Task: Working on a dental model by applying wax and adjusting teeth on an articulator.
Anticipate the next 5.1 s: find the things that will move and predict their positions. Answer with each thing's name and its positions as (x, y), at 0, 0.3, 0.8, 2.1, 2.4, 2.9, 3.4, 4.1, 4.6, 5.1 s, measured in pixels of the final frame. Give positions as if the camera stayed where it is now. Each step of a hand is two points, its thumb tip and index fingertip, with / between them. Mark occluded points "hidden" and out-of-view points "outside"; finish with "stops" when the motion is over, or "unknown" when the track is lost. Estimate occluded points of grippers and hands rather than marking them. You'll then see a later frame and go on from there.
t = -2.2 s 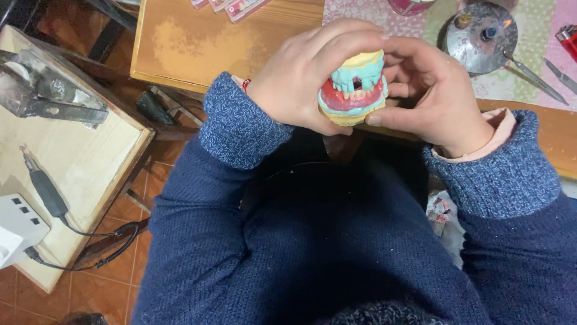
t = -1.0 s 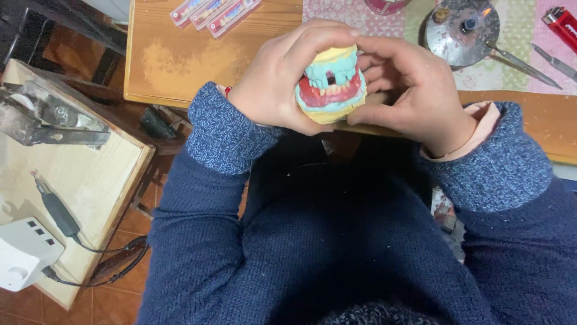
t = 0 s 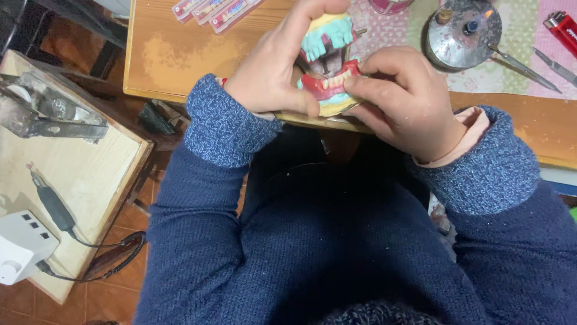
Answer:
dental articulator with plaster casts and wax denture: (329, 67) (329, 67) (330, 59) (326, 58) (325, 57) (326, 57) (327, 59) (330, 57) stops
left hand: (326, 125)/(333, 7) (325, 49)/outside (336, 106)/(334, 68) (341, 107)/(328, 72) (342, 107)/(327, 76) (345, 108)/(329, 80) (338, 113)/(321, 74) (319, 86)/(311, 80) (325, 85)/(307, 78) (330, 85)/(309, 77)
right hand: (346, 109)/(351, 85) (343, 110)/(352, 92) (346, 107)/(341, 93) (340, 107)/(323, 93) (340, 110)/(322, 90) (346, 112)/(325, 89) (348, 112)/(346, 97) (345, 106)/(343, 80) (349, 98)/(343, 70) (344, 98)/(341, 68)

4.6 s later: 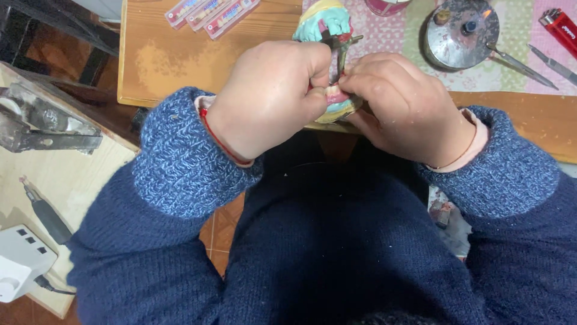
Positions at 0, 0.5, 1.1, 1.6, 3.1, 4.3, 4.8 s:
dental articulator with plaster casts and wax denture: (335, 65) (334, 65) (327, 64) (329, 69) (323, 69) (321, 63) (323, 64)
left hand: (327, 94)/(310, 87) (333, 93)/(311, 86) (315, 91)/(316, 84) (310, 87)/(317, 82) (343, 126)/(326, 80) (330, 128)/(315, 72) (331, 129)/(315, 73)
right hand: (352, 106)/(347, 80) (347, 106)/(345, 78) (340, 110)/(344, 80) (340, 109)/(343, 80) (344, 112)/(342, 86) outside unknown

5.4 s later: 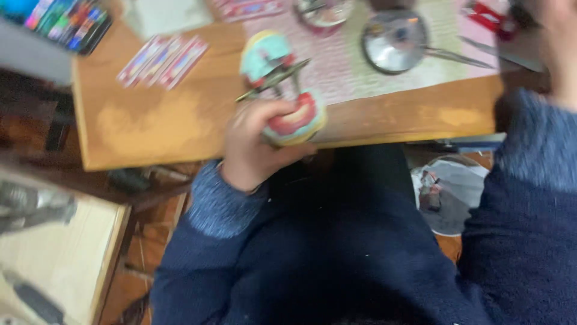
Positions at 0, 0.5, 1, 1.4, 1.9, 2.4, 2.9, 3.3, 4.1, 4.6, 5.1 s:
dental articulator with plaster casts and wax denture: (284, 92) (279, 98) (278, 97) (261, 102) (263, 112) (275, 95) (275, 96) (270, 99) stops
long double-ended metal wax carver: hidden (395, 138) (393, 145) (386, 141) (333, 135) (318, 113) (399, 97) (355, 73) (317, 70) stops
left hand: (311, 144)/(287, 103) (318, 147)/(288, 109) (316, 149)/(289, 108) (274, 127)/(229, 87) (254, 75)/(233, 50) unknown
right hand: (540, 15)/(540, 19) (345, 123)/(370, 118) (339, 125)/(363, 123) (362, 108)/(372, 92) (291, 159)/(325, 120) (283, 139)/(313, 105) (343, 91)/(325, 72) (307, 103)/(296, 97) (295, 103)/(312, 101) (294, 104)/(302, 98) (289, 109)/(299, 102)

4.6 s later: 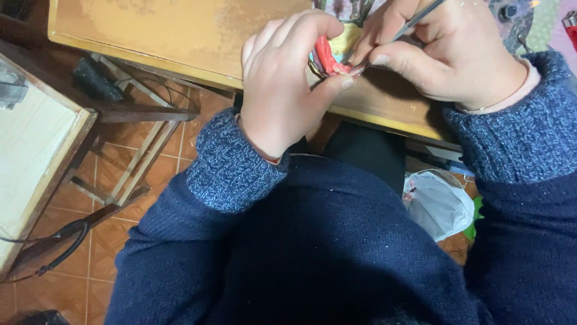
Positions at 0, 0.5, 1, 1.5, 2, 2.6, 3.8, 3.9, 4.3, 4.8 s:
long double-ended metal wax carver: (424, 14) (425, 10) (437, 5) (435, 4) (439, 2) outside (442, 4) (443, 4) (445, 4) (447, 0)
left hand: (345, 79)/(332, 37) (343, 80)/(328, 33) (340, 82)/(332, 28) (342, 79)/(335, 28) (342, 77)/(335, 26) (343, 79)/(335, 24) (329, 77)/(333, 15) (328, 78)/(331, 13) (327, 78)/(329, 9) (329, 77)/(324, 6)
right hand: (371, 52)/(383, 48) (366, 55)/(379, 50) (379, 50)/(392, 40) (376, 51)/(388, 41) (374, 53)/(384, 42) (375, 53)/(386, 40) (374, 54)/(385, 43) (373, 56)/(386, 48) (371, 56)/(387, 49) (375, 51)/(388, 39)

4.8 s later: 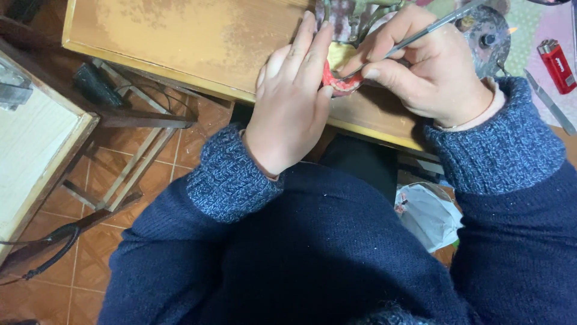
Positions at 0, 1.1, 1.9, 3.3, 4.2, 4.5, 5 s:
long double-ended metal wax carver: (433, 27) (436, 29) (438, 35) (444, 36) (446, 36) stops
left hand: (326, 90)/(324, 26) (326, 85)/(323, 26) (323, 80)/(321, 26) (323, 86)/(326, 24) (326, 87)/(323, 24) (329, 83)/(325, 24) (326, 78)/(325, 24)
right hand: (369, 68)/(381, 58) (366, 72)/(378, 61) (366, 74)/(384, 68) (364, 74)/(378, 70) (367, 75)/(382, 71) stops

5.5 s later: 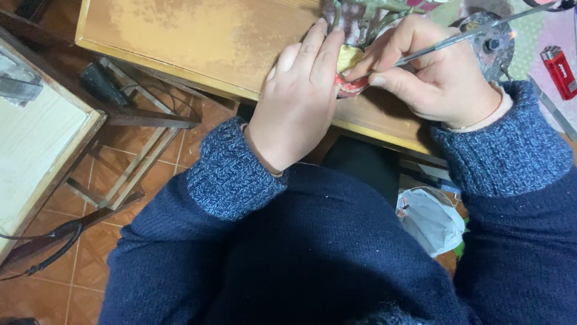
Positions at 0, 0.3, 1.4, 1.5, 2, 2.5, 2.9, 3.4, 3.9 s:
long double-ended metal wax carver: (453, 40) (450, 38) (448, 52) (448, 53) (448, 53) (458, 47) (456, 43) (463, 37) (510, 60)
left hand: (333, 80)/(336, 29) (326, 84)/(335, 28) (323, 87)/(330, 24) (323, 87)/(329, 25) (322, 86)/(330, 24) (341, 94)/(330, 24) (338, 93)/(332, 24) (342, 97)/(334, 22) (345, 106)/(345, 38)
right hand: (374, 78)/(392, 73) (374, 78)/(390, 72) (369, 80)/(390, 76) (369, 80)/(390, 76) (369, 80)/(389, 77) (379, 79)/(399, 73) (377, 80)/(395, 77) (387, 72)/(404, 60) (439, 53)/(466, 51)

